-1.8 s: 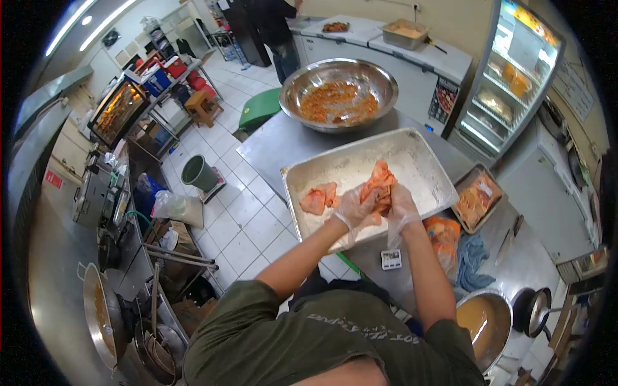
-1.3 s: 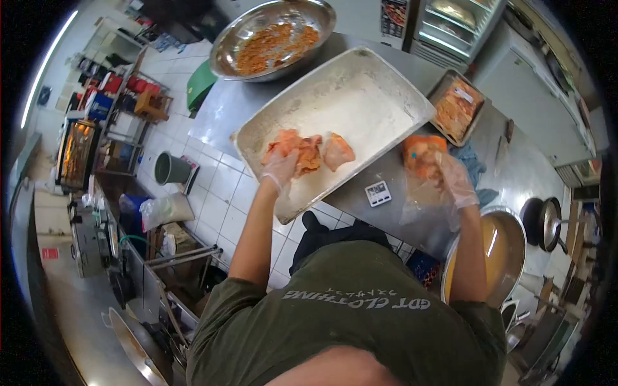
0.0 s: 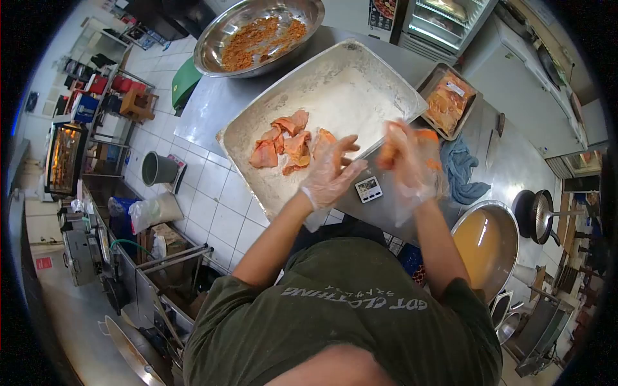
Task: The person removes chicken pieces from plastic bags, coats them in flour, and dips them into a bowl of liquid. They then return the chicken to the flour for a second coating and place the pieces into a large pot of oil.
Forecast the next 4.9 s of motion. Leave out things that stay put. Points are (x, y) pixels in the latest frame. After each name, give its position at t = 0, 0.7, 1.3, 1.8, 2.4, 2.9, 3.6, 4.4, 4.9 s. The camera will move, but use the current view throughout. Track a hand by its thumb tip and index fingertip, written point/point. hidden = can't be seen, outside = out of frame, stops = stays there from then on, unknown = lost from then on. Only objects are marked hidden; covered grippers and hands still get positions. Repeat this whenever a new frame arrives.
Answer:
raw chicken piece: (389, 152) (315, 142) (333, 139) (321, 141) (274, 177) stops
raw chicken piece: hidden hidden hidden hidden hidden hidden (428, 166) (326, 152) (318, 144)
clear plastic bag with orange print: (429, 162) (429, 162) (429, 162) (429, 162) (416, 157) (412, 153) (415, 163) stops
left hand: (356, 158)/(352, 143) (300, 121)/(304, 119) (325, 115)/(321, 119) (299, 113)/(301, 127) (283, 158)/(278, 155) (278, 158)/(275, 153) (284, 158)/(281, 162) (303, 142)/(311, 140) (316, 151)/(309, 133)
right hand: (395, 131)/(392, 126) (318, 135)/(306, 119) (333, 109)/(334, 131) (329, 120)/(330, 137) (410, 173)/(415, 158) (404, 151)/(409, 137) (421, 168)/(427, 164) (344, 158)/(347, 142) (334, 136)/(332, 134)

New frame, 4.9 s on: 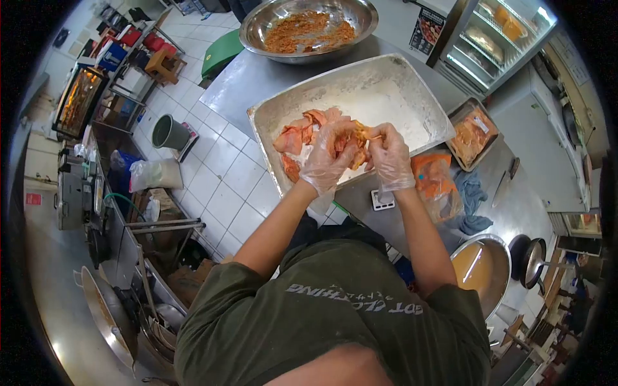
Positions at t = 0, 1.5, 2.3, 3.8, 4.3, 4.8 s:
raw chicken piece: (355, 142) (358, 147) (358, 146) (363, 124) (306, 142) (304, 142)
left hand: (352, 148)/(350, 129) (352, 138)/(350, 142) (352, 139)/(345, 130) (358, 120)/(358, 134) (325, 144)/(324, 153) (298, 152)/(301, 153)
right hand: (372, 138)/(370, 136) (373, 145)/(372, 139) (371, 148)/(370, 143) (374, 130)/(367, 138) (433, 183)/(439, 180) (437, 188)/(438, 188)

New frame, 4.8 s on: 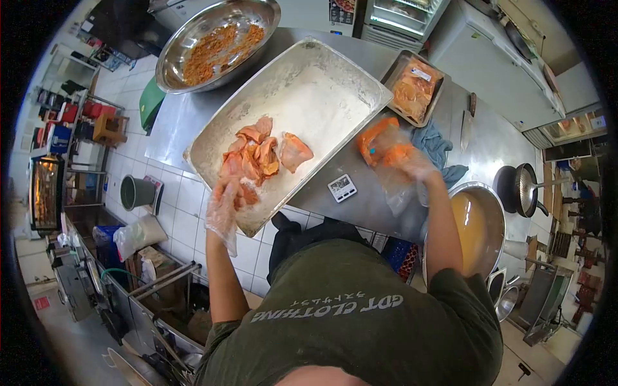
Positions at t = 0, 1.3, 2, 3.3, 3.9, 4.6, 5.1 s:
raw chicken piece: (398, 155) (266, 126) (263, 129) (280, 119) (280, 110) (267, 125) (284, 121)
left hand: (235, 181)/(240, 180) (276, 141)/(266, 126) (271, 134)/(267, 120) (275, 132)/(270, 116) (276, 121)/(279, 113) (266, 139)/(256, 135) (280, 140)/(274, 129)
right hand: (392, 158)/(395, 157) (278, 122)/(275, 119) (278, 139)/(281, 126) (282, 121)/(284, 114) (282, 106)/(271, 103) (271, 138)/(261, 118) (276, 131)/(275, 126)

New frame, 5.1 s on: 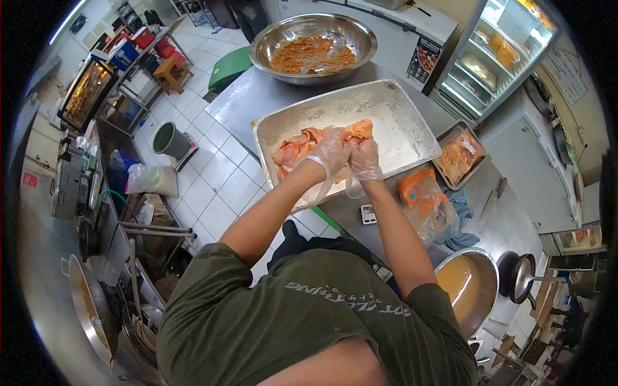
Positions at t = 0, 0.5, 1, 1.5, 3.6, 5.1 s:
raw chicken piece: (357, 133) (352, 142) (312, 148) (316, 155) hidden hidden
raw chicken piece: hidden hidden hidden hidden (389, 143) (293, 124)
left hand: (350, 145)/(347, 136) (343, 138)/(350, 131) (303, 133)/(305, 133) (307, 149)/(308, 150) (380, 149)/(385, 154) (232, 138)/(243, 136)
right hand: (348, 138)/(347, 134) (358, 131)/(349, 143) (417, 166)/(412, 167) (422, 200)/(424, 199) (372, 144)/(369, 143) (251, 137)/(262, 135)

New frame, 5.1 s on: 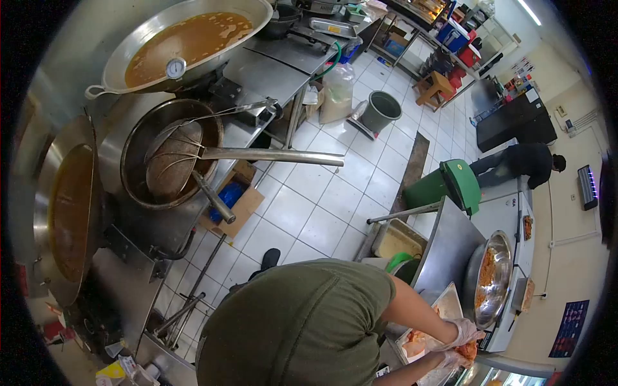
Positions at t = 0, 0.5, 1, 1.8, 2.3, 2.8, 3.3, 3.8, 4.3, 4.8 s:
raw chicken piece: (467, 351) (462, 329) (441, 336) (420, 335) (410, 348) stops
left hand: (473, 337)/(471, 338) (455, 346)/(455, 342) (467, 336)/(454, 335) (443, 340)/(439, 335) (442, 346)/(440, 343) outside outside outside outside outside
right hand: (457, 315)/(454, 313) (465, 333)/(463, 330) (462, 346)/(462, 339) outside outside outside outside outside outside outside

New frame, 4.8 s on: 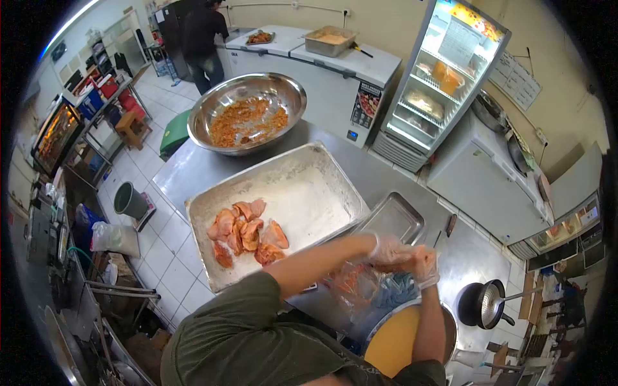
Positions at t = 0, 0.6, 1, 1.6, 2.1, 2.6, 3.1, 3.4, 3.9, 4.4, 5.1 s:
raw chicken piece: hidden hidden hidden hidden hidden hidden hidden (385, 266) (351, 283) (308, 208) (247, 218)
bag of chicken with white label: (402, 258) (431, 237) (405, 256) (406, 252) (404, 245) stops
small white digital timer: (305, 280) (305, 280) (305, 280) (305, 280) (305, 280) (305, 280) (305, 280) (308, 278) (307, 284) (244, 233) (247, 213)
left hand: (414, 258)/(402, 266) (409, 242)/(405, 230) (380, 280)/(383, 279) (370, 286)/(366, 283) (359, 287)/(357, 282) (343, 291)/(342, 285) (288, 259)/(287, 243) (299, 289)/(302, 275) (302, 290)/(302, 272) (241, 246)/(227, 216) (224, 210)/(230, 200)
right hand: (416, 247)/(415, 258) (439, 233)/(436, 227) (396, 289)/(397, 282) (386, 275)/(395, 265) (382, 271)/(382, 260) (392, 270)/(394, 266) (384, 272)/(381, 266) (395, 273)/(386, 263) (339, 288)/(341, 265) (299, 222)/(303, 210) (237, 228)/(241, 209)

